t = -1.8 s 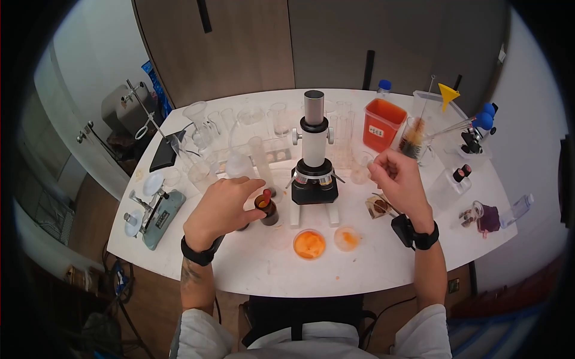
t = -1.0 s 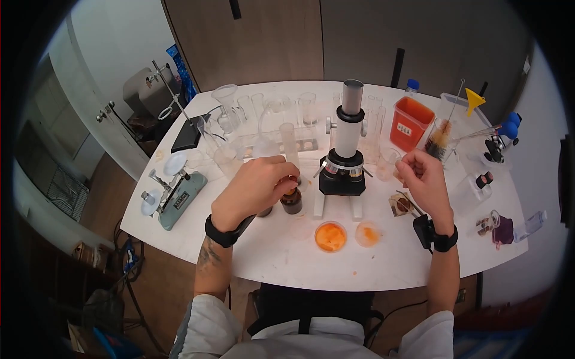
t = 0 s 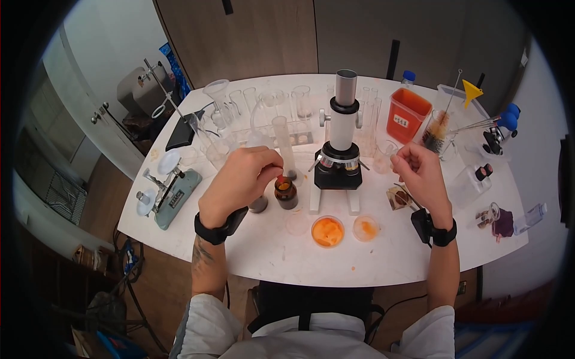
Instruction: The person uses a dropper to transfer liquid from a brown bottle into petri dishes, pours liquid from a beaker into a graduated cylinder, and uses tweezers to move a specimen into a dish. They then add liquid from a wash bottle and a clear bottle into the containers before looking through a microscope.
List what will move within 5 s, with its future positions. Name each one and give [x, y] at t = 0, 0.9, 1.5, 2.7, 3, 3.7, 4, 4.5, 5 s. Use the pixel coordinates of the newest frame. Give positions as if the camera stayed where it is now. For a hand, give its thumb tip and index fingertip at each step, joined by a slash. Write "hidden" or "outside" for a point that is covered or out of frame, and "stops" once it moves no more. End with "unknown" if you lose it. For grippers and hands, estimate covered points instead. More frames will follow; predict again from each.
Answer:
narrow plastic graduated cylinder: [284, 146] [284, 146] [284, 146] [266, 200] [328, 213] [372, 227] [366, 228] [364, 228] [371, 219]
left hand: [277, 172]/[278, 168] [271, 173]/[275, 165] [279, 139]/[270, 117] [264, 179]/[256, 146] [314, 210]/[326, 176] [293, 180]/[288, 179] [290, 180]/[285, 180] [288, 180]/[284, 180] [262, 157]/[262, 159]
right hand: [393, 159]/[397, 165] [391, 160]/[396, 166] [393, 159]/[398, 166] [360, 218]/[358, 200] [337, 242]/[331, 210] [389, 243]/[382, 225] [386, 241]/[380, 226] [384, 241]/[377, 224] [383, 237]/[380, 219]

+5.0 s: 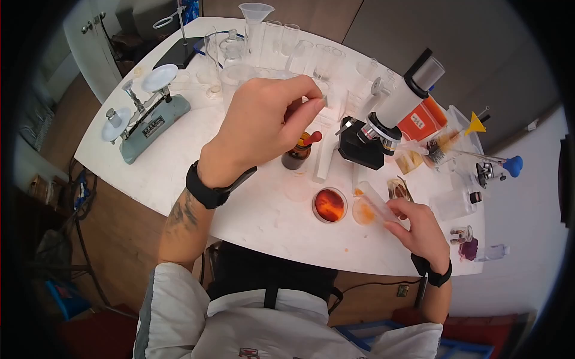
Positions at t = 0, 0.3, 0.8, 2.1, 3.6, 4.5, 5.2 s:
narrow plastic graduated cylinder: [380, 206] [385, 198] [366, 180] [349, 176] [357, 171] [351, 164] [383, 164]
wide plastic measuring cylinder: [239, 101] [239, 101] [239, 101] [274, 167] [285, 170] [289, 173] [289, 173]
left hand: [315, 101]/[310, 103] [256, 73]/[255, 71] [228, 77]/[215, 56] [285, 194]/[288, 137] [299, 192]/[308, 140] [302, 193]/[298, 144] [300, 199]/[296, 139]
right hand: [388, 227]/[390, 208] [388, 225]/[392, 207] [367, 212]/[370, 191] [385, 205]/[377, 177] [407, 188]/[397, 172] [394, 190]/[391, 165] [390, 199]/[397, 177]

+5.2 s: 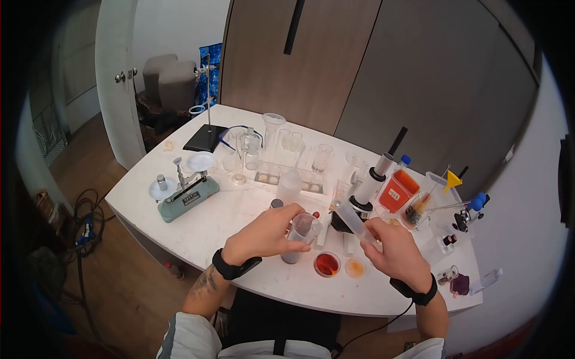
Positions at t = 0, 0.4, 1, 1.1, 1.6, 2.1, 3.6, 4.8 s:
dropper with red bulb: [316, 215] [316, 215] [316, 215] [316, 215] [316, 215] [316, 215] [316, 215] [340, 217]
narrow plastic graduated cylinder: [357, 225] [360, 235] [307, 250] [280, 225] [257, 177] [268, 176] [275, 172] [275, 172]
wide plastic measuring cylinder: [299, 237] [300, 239] [302, 238] [302, 238] [302, 238] [302, 238] [285, 226] [294, 221]
left hand: [307, 251]/[303, 216] [307, 255]/[303, 212] [309, 265]/[307, 243] [278, 237]/[271, 220] [257, 176]/[252, 171] [264, 179]/[256, 169] [286, 233]/[275, 207] [297, 231]/[286, 203]
right hand: [364, 246]/[367, 232] [350, 257]/[352, 245] [308, 283]/[312, 262] [324, 276]/[327, 258] [398, 237]/[395, 237] [398, 235]/[395, 236] [326, 241]/[328, 215] [340, 222]/[341, 214]

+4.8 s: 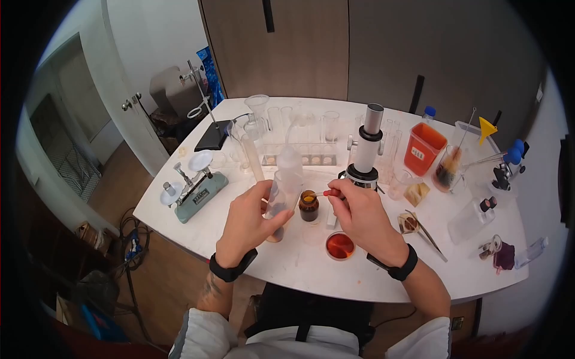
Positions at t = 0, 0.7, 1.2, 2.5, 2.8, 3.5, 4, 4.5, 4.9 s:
dropper with red bulb: [330, 193] [337, 191] [342, 191] [346, 192] stops
wide plastic measuring cylinder: [281, 205] [291, 210] [292, 210] [293, 203] [294, 202] stops
left hand: [288, 215]/[274, 186] [295, 217]/[280, 187] [300, 215]/[283, 194] [298, 208]/[287, 185] [300, 207]/[290, 182] [305, 205]/[293, 183] stops
right hand: [331, 199]/[332, 189] [339, 196]/[341, 191] [343, 195]/[345, 192] [346, 194]/[348, 192] [348, 195]/[349, 193] [350, 193]/[351, 195] stops

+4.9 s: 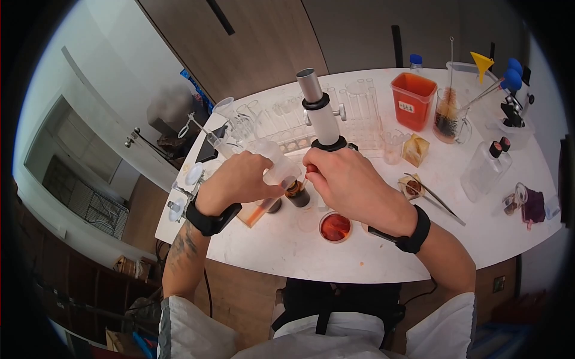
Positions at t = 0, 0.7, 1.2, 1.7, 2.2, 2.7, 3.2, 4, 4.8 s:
dropper with red bulb: [310, 169] [311, 169] [310, 169] [311, 169] [311, 170] [311, 170] [311, 169] [298, 175] [293, 179]
wide plastic measuring cylinder: [269, 190] [268, 190] [268, 189] [269, 189] [268, 189] [268, 189] [264, 191] [261, 207] [262, 208]
left hand: [281, 191]/[265, 174] [279, 192]/[265, 170] [285, 190]/[265, 172] [281, 191]/[265, 172] [280, 189]/[265, 170] [279, 191]/[267, 167] [271, 195]/[257, 168] [271, 220]/[248, 203] [272, 221]/[249, 201]
right hand: [313, 171]/[317, 172] [313, 172]/[318, 172] [314, 173]/[318, 171] [313, 172]/[319, 172] [313, 172]/[319, 172] [313, 172]/[319, 173] [313, 173]/[313, 170] [295, 181]/[294, 172] [286, 184]/[292, 178]

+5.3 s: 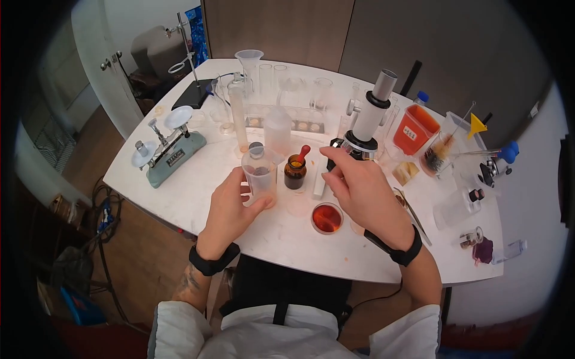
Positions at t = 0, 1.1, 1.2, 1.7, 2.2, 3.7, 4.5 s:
glass microscope slide: hidden hidden hidden hidden [366, 167] [328, 218] [326, 218]
left hand: [268, 200]/[252, 173] [299, 223]/[305, 200] [294, 220]/[304, 199] [295, 217]/[302, 200] [295, 216]/[301, 201] [309, 227]/[314, 200] [310, 224]/[311, 207]
right hand: [328, 177]/[327, 154] [337, 198]/[346, 193] [353, 194]/[363, 195] [368, 162]/[375, 184] [366, 164]/[372, 179] [338, 222]/[344, 234] [363, 212]/[372, 222]

